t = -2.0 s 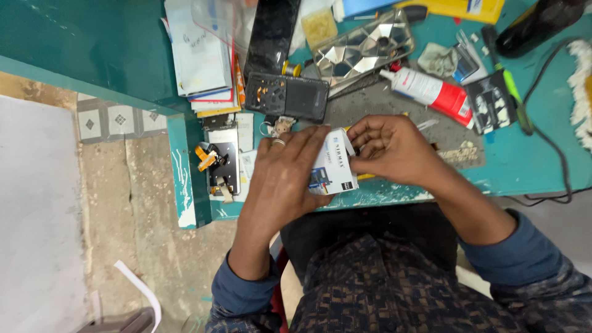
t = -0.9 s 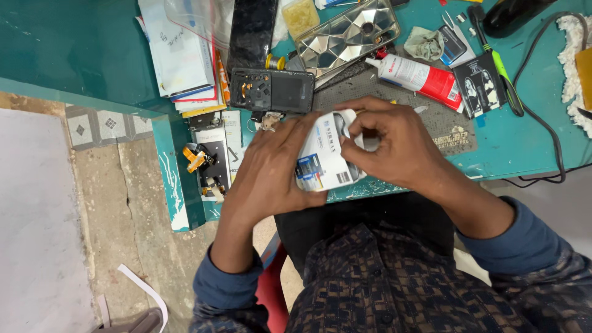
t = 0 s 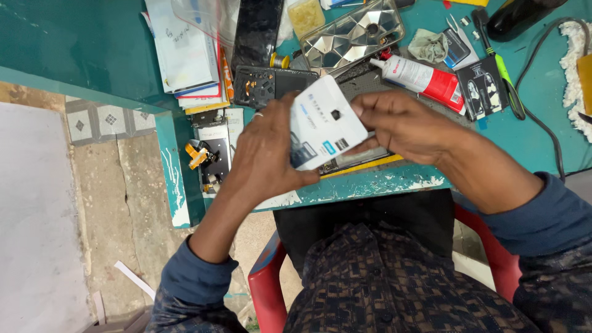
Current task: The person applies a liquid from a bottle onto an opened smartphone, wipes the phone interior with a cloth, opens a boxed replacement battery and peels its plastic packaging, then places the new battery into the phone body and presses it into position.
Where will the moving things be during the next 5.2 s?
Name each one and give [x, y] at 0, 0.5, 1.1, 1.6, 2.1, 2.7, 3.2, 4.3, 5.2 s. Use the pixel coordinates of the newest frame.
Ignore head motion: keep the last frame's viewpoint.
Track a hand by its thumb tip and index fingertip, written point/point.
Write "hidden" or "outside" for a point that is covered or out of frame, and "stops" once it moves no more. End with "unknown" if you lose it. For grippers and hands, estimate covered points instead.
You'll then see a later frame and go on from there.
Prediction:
white battery box: [314, 128] [263, 147] [248, 146] [234, 173] stops
gray plastic tray: [352, 122] [357, 67] [391, 70] [351, 125] [347, 132] [222, 126] [227, 125] stops
black and blue phone battery: hidden [348, 74] [382, 77] [347, 133] [353, 145] [361, 117] [341, 150] [338, 158] [331, 162]
clear plastic sleeve: hidden hidden hidden hidden [353, 142] [366, 112] [345, 145] [342, 152] [333, 157]
left hand: [315, 176]/[291, 93] [264, 191]/[238, 120] [271, 173]/[222, 125] [285, 176]/[286, 134] [363, 181]/[347, 139] [241, 150]/[184, 129] [328, 173]/[309, 144] [336, 175]/[317, 138] [334, 173]/[332, 149]
right hand: [356, 108]/[337, 118] [380, 71]/[396, 42] [415, 53]/[428, 15] [367, 110]/[361, 63] [355, 169]/[364, 101] [383, 107]/[403, 82] [363, 143]/[363, 107] [369, 154]/[374, 121] [369, 165]/[370, 147]

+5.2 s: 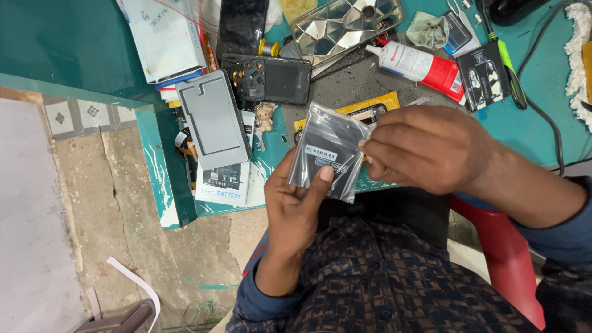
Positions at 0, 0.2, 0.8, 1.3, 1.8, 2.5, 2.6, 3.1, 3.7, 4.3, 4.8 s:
black and blue phone battery: [327, 157] [323, 159] [322, 160] [323, 161] [318, 161] [322, 158] [321, 162] [322, 167] [314, 167] stops
clear plastic sleeve: [328, 152] [326, 154] [325, 154] [325, 154] [319, 154] [328, 153] [323, 155] [332, 150] [322, 159] [319, 163] [334, 153]
left hand: [329, 169]/[327, 143] [326, 172]/[319, 144] [325, 172]/[314, 147] [327, 173]/[318, 146] [334, 173]/[315, 145] [346, 173]/[331, 154] [345, 175]/[329, 159] [330, 169]/[329, 154] [338, 172]/[322, 163] [334, 168]/[316, 159] [337, 173]/[329, 175]
right hand: [366, 161]/[367, 142] [373, 151]/[369, 144] [350, 151]/[354, 139] [356, 131]/[350, 129] [350, 161]/[351, 146] [355, 162]/[361, 123] [339, 161]/[340, 129] [361, 111]/[359, 110] [361, 130]/[360, 124] [346, 142]/[354, 130] [390, 109]/[372, 120]

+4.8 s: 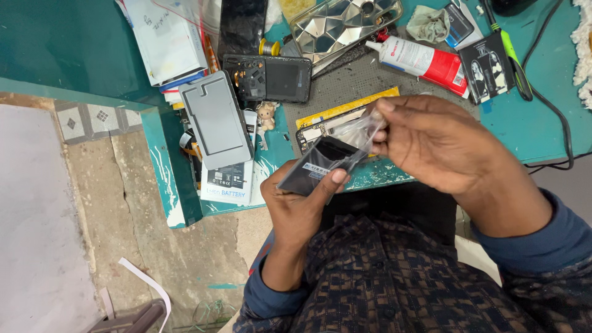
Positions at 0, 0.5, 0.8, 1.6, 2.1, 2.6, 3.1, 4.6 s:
black and blue phone battery: [317, 167] [319, 175] [326, 180] [302, 170] [280, 162] [290, 166] [396, 72] [381, 133]
clear plastic sleeve: [336, 150] [332, 159] [345, 159] [324, 159] [304, 167] [303, 168] [222, 163] [193, 118]
left hand: [339, 170]/[332, 172] [339, 179]/[329, 171] [346, 182]/[335, 176] [319, 174]/[308, 172] [275, 145]/[278, 148] [298, 161]/[292, 167] [232, 155]/[226, 152] [362, 182]/[346, 153]
right hand: [391, 105]/[373, 116] [362, 137]/[364, 121] [362, 111]/[372, 107] [357, 182]/[359, 155] [381, 211]/[405, 204] [352, 175]/[352, 145] [427, 64]/[415, 69] [376, 176]/[365, 166]

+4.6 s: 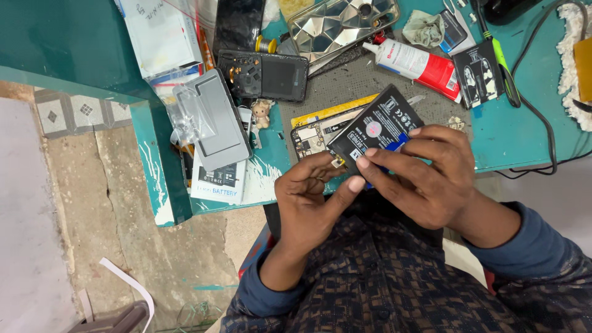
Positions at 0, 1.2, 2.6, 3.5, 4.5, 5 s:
black and blue phone battery: [376, 134] [367, 162] [367, 160] [357, 162] [346, 157] [347, 157]
small yellow tape piece: [339, 161] [334, 141] [347, 140] [346, 143] [335, 133] [339, 136]
left hand: [356, 183]/[341, 153] [328, 161]/[325, 142] [350, 189]/[338, 146] [354, 191]/[342, 146] [346, 177]/[331, 137] [352, 184]/[334, 142]
right hand: [371, 176]/[360, 166] [353, 192]/[352, 154] [355, 170]/[354, 145] [365, 167]/[357, 145] [355, 163]/[347, 138] [359, 159]/[352, 135]

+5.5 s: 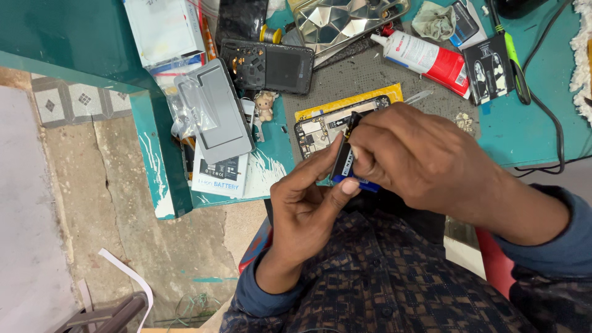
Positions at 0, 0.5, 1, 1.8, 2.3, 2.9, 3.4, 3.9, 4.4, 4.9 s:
black and blue phone battery: [352, 157] [356, 155] [343, 148] [347, 156] [346, 153] [343, 155] [343, 156] [347, 155] stops
small yellow tape piece: [348, 132] [342, 135] [336, 138] [339, 137] [334, 139] [334, 140] [333, 139] [340, 124] [348, 125] [344, 130]
left hand: [353, 181]/[339, 138] [341, 170]/[335, 131] [329, 154]/[320, 142] [327, 144]/[326, 134] [324, 145]/[323, 135] [323, 146]/[322, 135] [323, 146]/[321, 136] [323, 144]/[321, 134] [323, 143]/[320, 133] [333, 141]/[327, 120]
right hand: [350, 163]/[362, 138] [359, 133]/[373, 116] [336, 156]/[349, 140] [336, 157]/[354, 131] [337, 152]/[347, 141] [335, 154]/[349, 137] [335, 146]/[349, 132] [342, 131]/[358, 117] [352, 123]/[362, 107] [355, 120]/[358, 115]

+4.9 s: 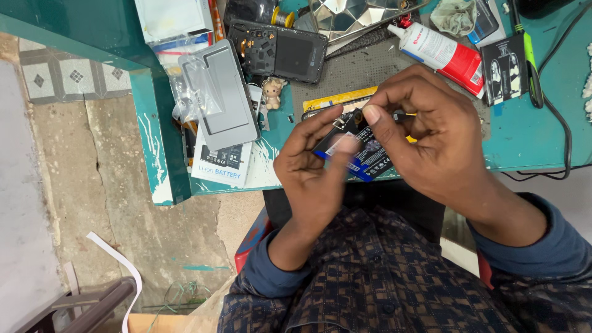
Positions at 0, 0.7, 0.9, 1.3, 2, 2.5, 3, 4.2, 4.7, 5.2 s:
black and blue phone battery: [359, 148] [348, 157] [347, 157] [350, 160] [333, 172] [338, 159] [360, 173] [354, 184] [349, 191] [326, 173]
small yellow tape piece: [358, 122] [352, 128] [350, 129] [381, 104] hidden hidden hidden hidden hidden hidden
left hand: [344, 134]/[339, 112] [346, 137]/[319, 114] [344, 136]/[306, 117] [342, 139]/[304, 117] [329, 140]/[295, 102] [338, 146]/[305, 109] [368, 169]/[308, 122] [377, 165]/[370, 151] [379, 171]/[376, 159] [350, 187]/[368, 163]
right hand: [370, 113]/[373, 107] [355, 134]/[362, 121] [356, 134]/[361, 123] [388, 111]/[391, 98] [459, 137]/[449, 114] [467, 144]/[471, 135] [365, 169]/[384, 142] [388, 157]/[388, 131] [402, 166]/[398, 159] [391, 178]/[387, 166]

